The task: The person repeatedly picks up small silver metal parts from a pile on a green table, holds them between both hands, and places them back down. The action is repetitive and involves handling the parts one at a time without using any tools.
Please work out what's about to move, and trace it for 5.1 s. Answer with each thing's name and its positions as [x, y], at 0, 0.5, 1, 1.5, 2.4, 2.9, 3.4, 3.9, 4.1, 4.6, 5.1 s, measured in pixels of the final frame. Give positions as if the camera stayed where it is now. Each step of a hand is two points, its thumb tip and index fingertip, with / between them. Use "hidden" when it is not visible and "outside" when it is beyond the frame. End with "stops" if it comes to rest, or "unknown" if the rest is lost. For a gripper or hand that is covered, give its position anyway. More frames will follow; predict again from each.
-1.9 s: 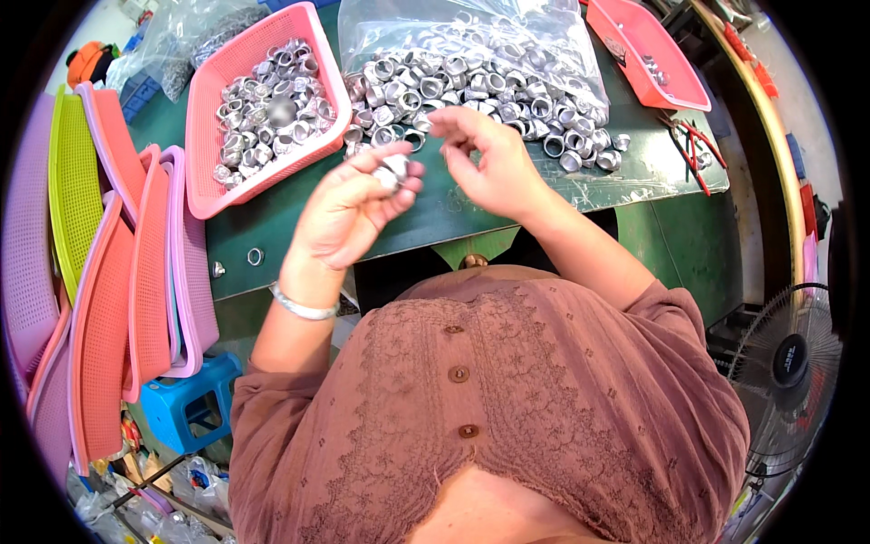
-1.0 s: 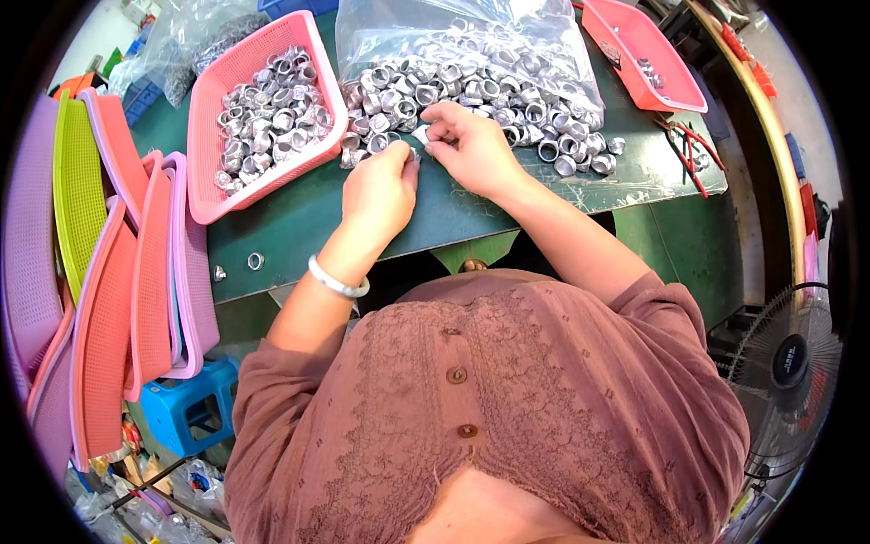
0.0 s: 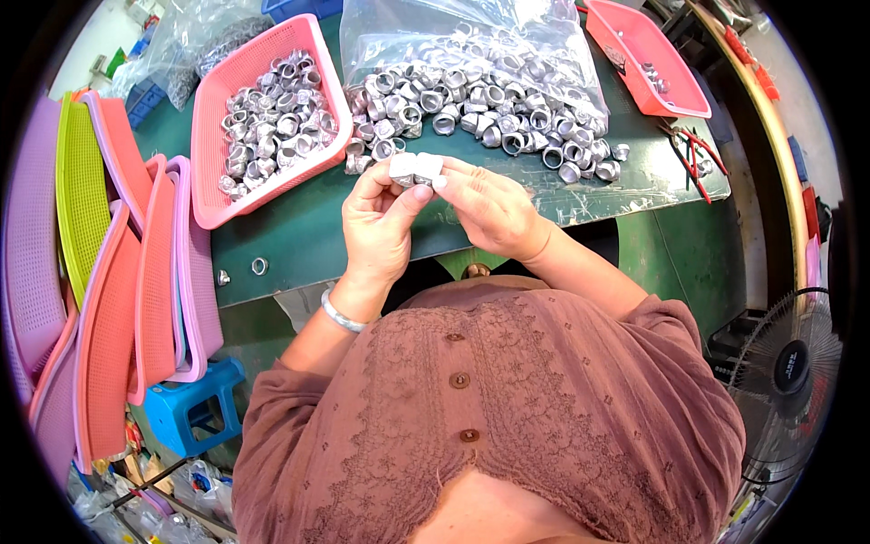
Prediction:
silver metal ring: hidden [376, 171] [378, 172] [392, 173] [399, 171] [403, 181] [408, 191] [412, 201] [417, 201] [403, 189] [406, 191]
silver metal ring: hidden hidden [393, 148] [412, 159] [428, 160] [432, 161] [433, 165] [431, 169] [430, 166] [438, 164] [443, 168]
left hand: [424, 191]/[411, 162] [268, 123]/[252, 111] [376, 185]/[373, 167] [396, 187]/[387, 174] [410, 173]/[414, 154] [430, 164]/[436, 154] [427, 163]/[439, 159] [412, 163]/[434, 160] [418, 166]/[433, 155] [435, 180]/[437, 149] [439, 183]/[442, 153]
right hand: [457, 194]/[440, 179] [434, 164]/[420, 143] [408, 159]/[387, 133] [431, 162]/[420, 133] [449, 169]/[441, 140] [452, 167]/[446, 144] [456, 168]/[448, 145] [459, 176]/[449, 143] [460, 173]/[452, 143] stops

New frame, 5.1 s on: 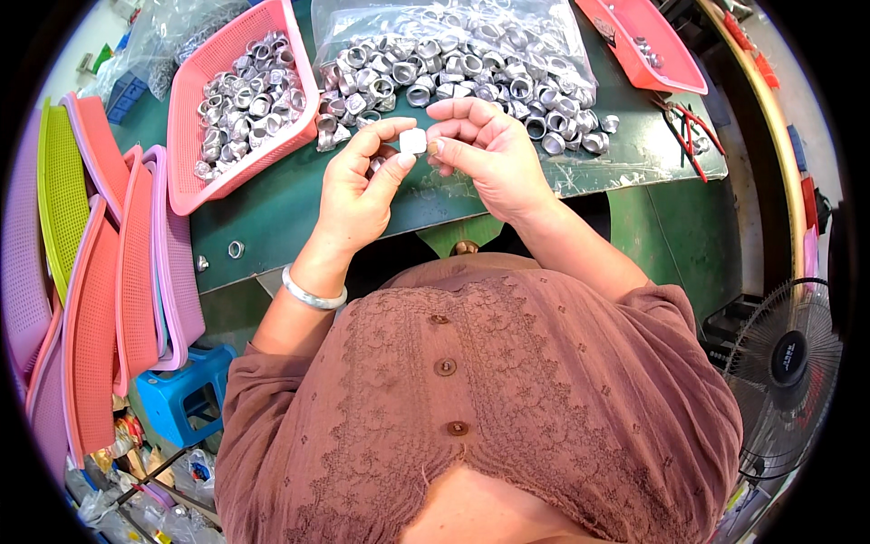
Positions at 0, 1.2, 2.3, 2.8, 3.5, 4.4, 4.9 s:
silver metal ring: [375, 166] hidden [373, 195] [261, 129] hidden hidden hidden
silver metal ring: [413, 140] [420, 157] [385, 158] [285, 94] hidden hidden hidden
silver metal ring: hidden [420, 96] [403, 70] [427, 126] [440, 136] [425, 140] hidden
silver metal ring: hidden [369, 122] [369, 122] [369, 122] [369, 122] [406, 153] hidden
left hand: [410, 156]/[412, 125] [420, 164]/[424, 147] [384, 161]/[388, 145] [290, 107]/[279, 78] [369, 140]/[367, 122] [429, 155]/[425, 129] [315, 98]/[308, 76]
right hand: [437, 141]/[430, 115] [444, 146]/[432, 126] [425, 98]/[411, 84] [439, 116]/[433, 104] [446, 133]/[436, 125] [435, 138]/[427, 131] [392, 111]/[387, 93]

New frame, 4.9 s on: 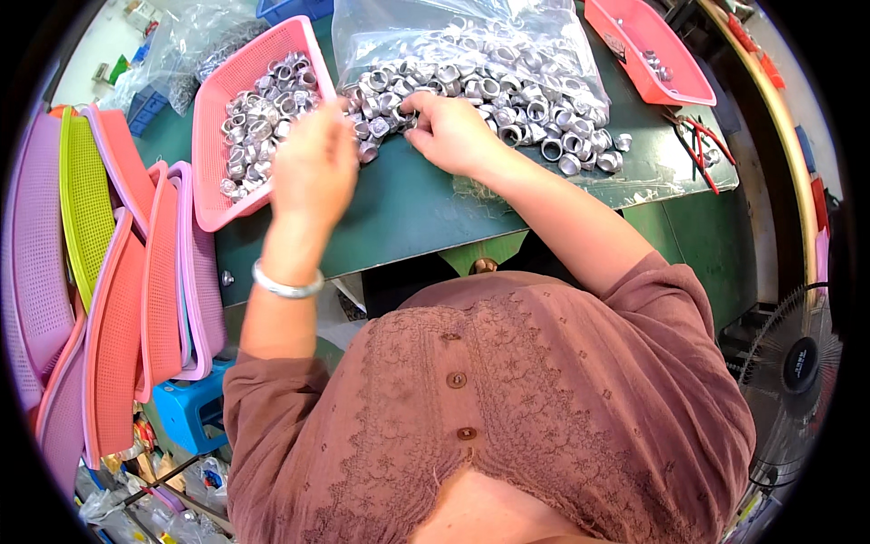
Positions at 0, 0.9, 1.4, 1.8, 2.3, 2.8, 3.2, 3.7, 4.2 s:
silver metal ring: hidden [418, 135] [432, 154] [428, 157] [434, 164] [424, 157] [403, 161] hidden hidden
silver metal ring: hidden [453, 132] [458, 141] [456, 147] [458, 150] [446, 149] [429, 154] hidden hidden
silver metal ring: hidden hidden hidden hidden [391, 153] [391, 153] [391, 153] [391, 153] [409, 154]
left hand: [341, 122]/[333, 100] [428, 154]/[434, 136] [447, 175]/[449, 152] [449, 179]/[449, 155] [450, 179]/[448, 155] [436, 169]/[445, 154] [413, 164]/[426, 152] [245, 115]/[232, 110] [375, 175]/[364, 159]
right hand: [414, 134]/[409, 116] [467, 151]/[460, 147] [472, 161]/[461, 155] [471, 167]/[461, 160] [470, 171]/[459, 162] [457, 174]/[457, 172] [444, 180]/[436, 173] [408, 160]/[400, 135] [420, 166]/[421, 157]

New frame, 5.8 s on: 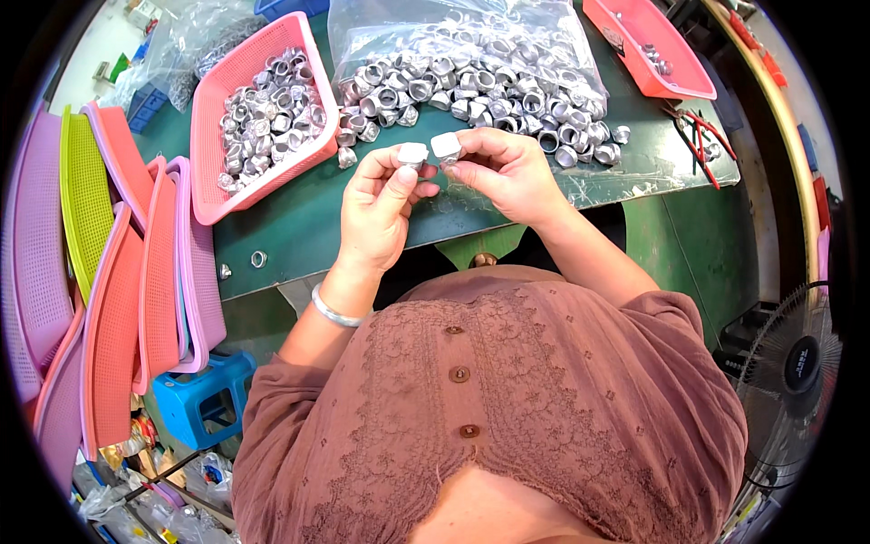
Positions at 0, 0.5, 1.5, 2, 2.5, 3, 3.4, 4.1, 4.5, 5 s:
silver metal ring: [412, 155] [416, 156] [407, 156] [415, 159] [411, 154] [415, 150] [409, 147] [413, 152] [417, 153] [341, 126]
silver metal ring: [446, 147] [445, 147] [437, 155] [444, 151] [441, 148] [444, 144] [439, 142] [446, 144] [450, 147] [374, 120]
left hand: [407, 166]/[411, 154] [403, 166]/[410, 155] [430, 166]/[422, 157] [440, 166]/[434, 157] [434, 160]/[430, 149] [439, 152]/[434, 146] [436, 148]/[431, 143] [440, 157]/[436, 144] [444, 162]/[439, 147] [366, 130]/[363, 114]
right hand: [455, 171]/[444, 150] [453, 170]/[444, 157] [447, 174]/[445, 168] [449, 172]/[445, 164] [450, 170]/[441, 161] [451, 165]/[445, 155] [466, 144]/[464, 122] [467, 140]/[460, 110] [470, 145]/[461, 117] [443, 136]/[435, 121]

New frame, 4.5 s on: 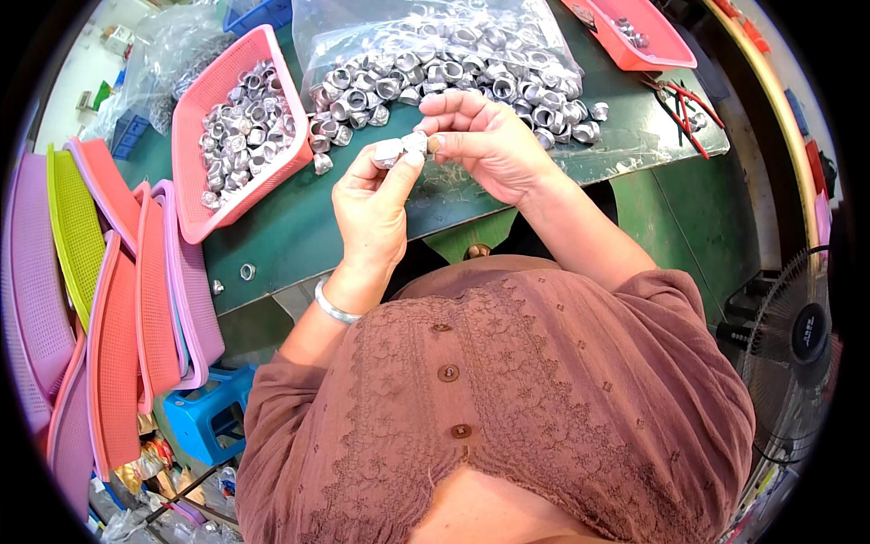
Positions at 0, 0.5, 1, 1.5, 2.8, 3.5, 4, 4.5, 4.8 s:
silver metal ring: [387, 152] [309, 135] hidden hidden hidden hidden hidden hidden hidden
silver metal ring: [415, 143] [341, 124] hidden hidden hidden hidden hidden hidden hidden
silver metal ring: [322, 163] [322, 163] [322, 163] [319, 162] [436, 162] [422, 156] [423, 156] hidden hidden
silver metal ring: hidden hidden hidden [357, 117] [448, 138] [446, 148] [444, 151] [232, 101] hidden
left hand: [415, 158]/[409, 143] [334, 136]/[329, 120] [320, 175]/[310, 164] [331, 179]/[320, 164] [408, 160]/[446, 161] [399, 154]/[429, 153] [410, 156]/[427, 159] [257, 96]/[247, 94] [329, 102]/[315, 83]
right hand: [439, 138]/[428, 111] [412, 132]/[404, 118] [353, 117]/[334, 102] [367, 120]/[344, 101] [450, 131]/[444, 101] [466, 164]/[457, 124] [459, 165]/[451, 145] [541, 144]/[542, 127] [543, 151]/[553, 140]

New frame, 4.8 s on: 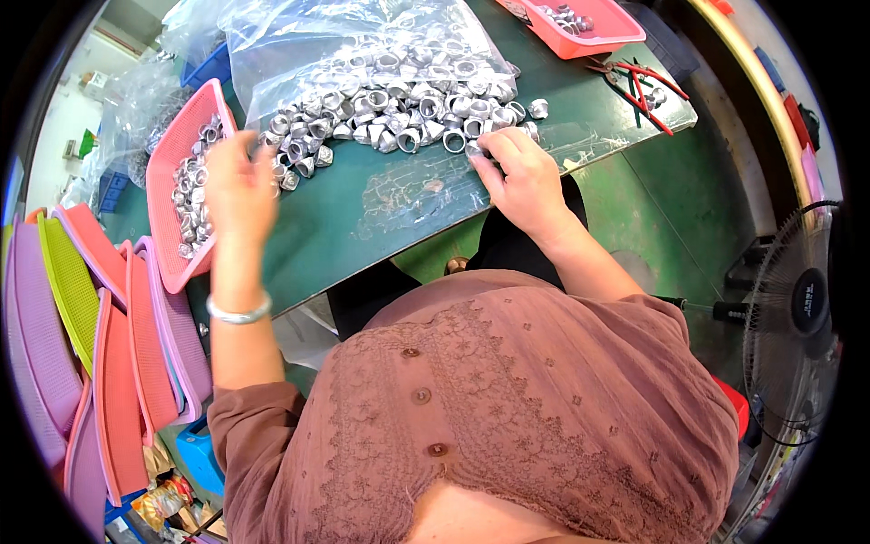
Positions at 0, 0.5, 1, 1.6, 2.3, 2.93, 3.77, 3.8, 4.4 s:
silver metal ring: hidden [403, 140] [421, 171] [422, 178] [356, 166] hidden hidden hidden hidden
silver metal ring: [474, 148] [479, 158] [472, 161] [465, 176] [386, 168] hidden hidden hidden hidden
silver metal ring: hidden hidden hidden hidden hidden hidden [497, 121] [496, 123] [487, 141]
left hand: [267, 152]/[253, 136] [409, 152]/[398, 156] [429, 191]/[426, 177] [436, 201]/[436, 173] [384, 180]/[377, 158] [439, 139]/[449, 110] [464, 141]/[462, 134] [466, 143]/[464, 134] [467, 163]/[474, 144]
right hand: [480, 162]/[487, 149] [489, 157]/[489, 142] [481, 154]/[469, 151] [465, 166]/[449, 161] [455, 175]/[442, 168] [503, 129]/[503, 110] [499, 147]/[503, 128] [498, 149]/[502, 129] [491, 158]/[487, 132]

